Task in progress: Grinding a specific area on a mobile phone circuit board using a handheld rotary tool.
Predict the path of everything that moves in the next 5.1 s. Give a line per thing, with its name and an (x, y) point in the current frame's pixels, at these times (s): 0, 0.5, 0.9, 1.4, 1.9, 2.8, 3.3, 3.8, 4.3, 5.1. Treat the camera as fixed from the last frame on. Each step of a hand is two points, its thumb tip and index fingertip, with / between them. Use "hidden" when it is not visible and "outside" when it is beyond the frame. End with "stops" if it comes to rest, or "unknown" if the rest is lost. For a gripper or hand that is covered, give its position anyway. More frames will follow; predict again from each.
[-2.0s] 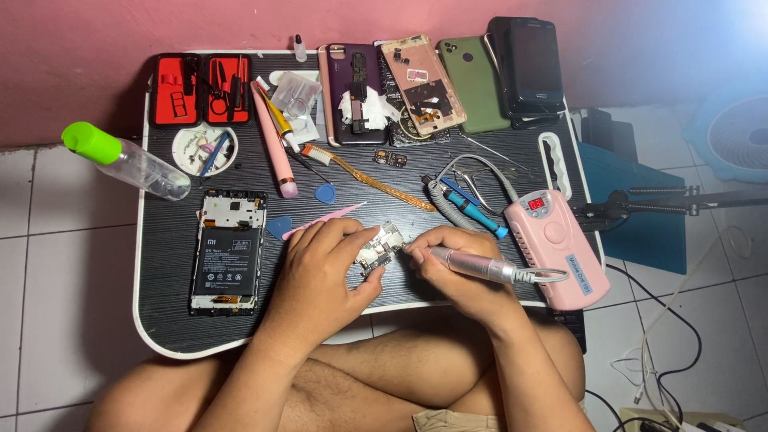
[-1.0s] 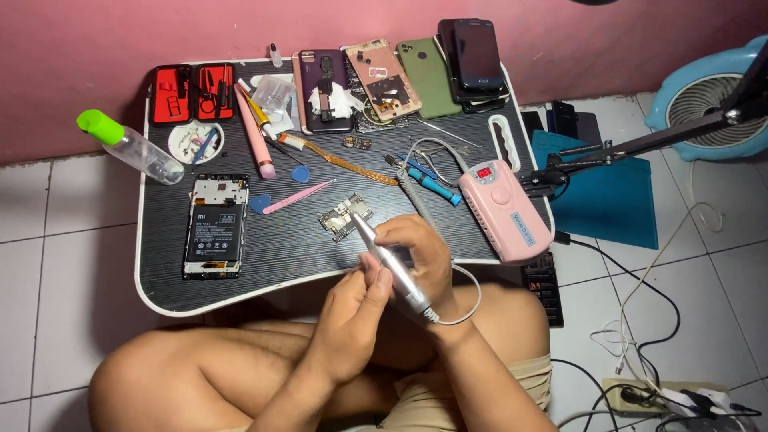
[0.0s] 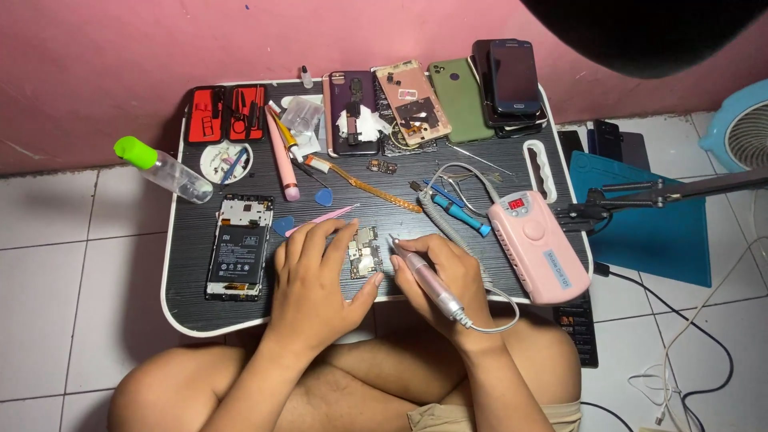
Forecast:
silver-pink corded rotary tool handpiece: (426, 280) (425, 259) (430, 258) stops

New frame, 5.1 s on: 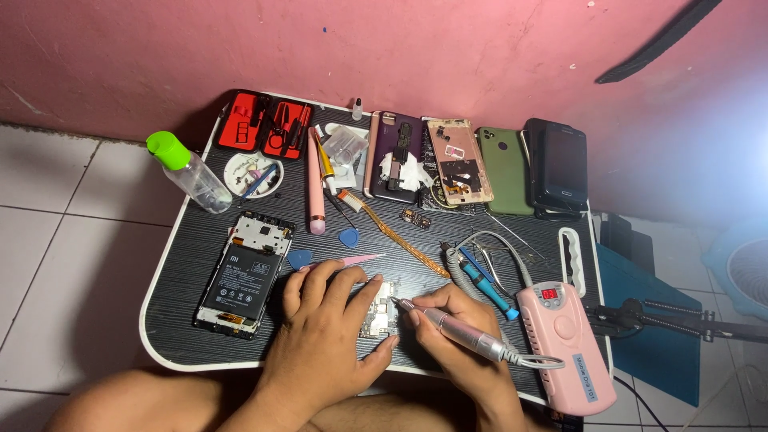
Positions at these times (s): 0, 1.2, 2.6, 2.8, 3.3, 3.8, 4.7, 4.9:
left hand: (393, 341)/(378, 284) (393, 340)/(377, 283) (392, 340)/(377, 283) (392, 340)/(377, 283) (372, 347)/(384, 278) (375, 331)/(379, 285) stops

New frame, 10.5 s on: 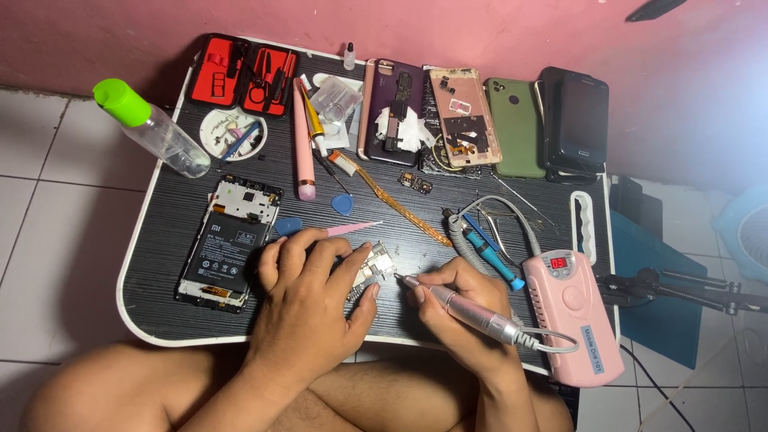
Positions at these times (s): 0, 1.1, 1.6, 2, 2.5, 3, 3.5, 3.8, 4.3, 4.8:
silver-pink corded rotary tool handpiece: (466, 311) (466, 309) (466, 307) (464, 306) (467, 307) (464, 307) (462, 308) (463, 308) (475, 307) (462, 337)
left hand: (373, 288)/(367, 249) (373, 288)/(367, 249) (372, 288)/(368, 249) (372, 288)/(369, 249) (370, 291)/(371, 250) (367, 290)/(370, 249) (368, 290)/(371, 249) (368, 290)/(371, 251) (366, 291)/(377, 255) (378, 302)/(382, 257)
right hand: (415, 290)/(421, 289) (417, 289)/(426, 289) (417, 288)/(424, 287) (418, 288)/(423, 287) (417, 287)/(424, 286) (414, 288)/(421, 287) (414, 289)/(419, 288) (412, 288)/(419, 285) (426, 282)/(430, 284) (423, 327)/(428, 304)

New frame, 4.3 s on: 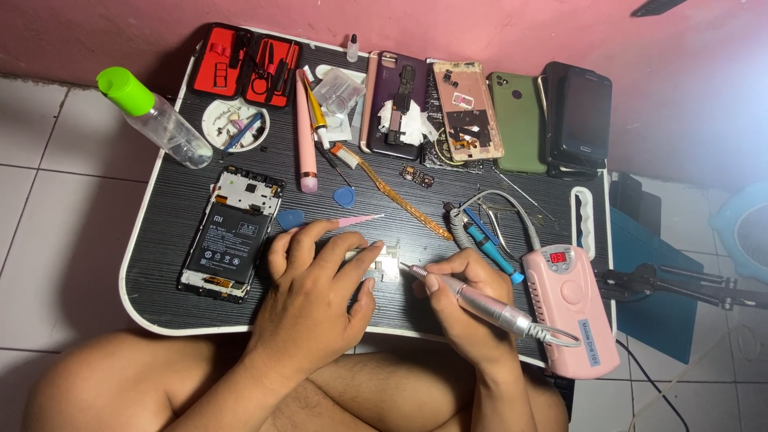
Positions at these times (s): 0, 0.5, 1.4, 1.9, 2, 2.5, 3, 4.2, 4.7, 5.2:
silver-pink corded rotary tool handpiece: (475, 301) (461, 331) (459, 332) (457, 328) (458, 330) (457, 330) (449, 346) stops
left hand: (368, 284)/(379, 249) (379, 295)/(384, 251) (377, 290)/(385, 264) (378, 289)/(384, 260) (378, 289)/(384, 262) (374, 292)/(386, 257) stops
right hand: (427, 276)/(431, 278) (423, 320)/(429, 298) (422, 319)/(424, 302) (421, 316)/(425, 301) (418, 319)/(421, 303) (417, 318)/(421, 306) (413, 327)/(419, 313) (411, 322)/(417, 308) stops

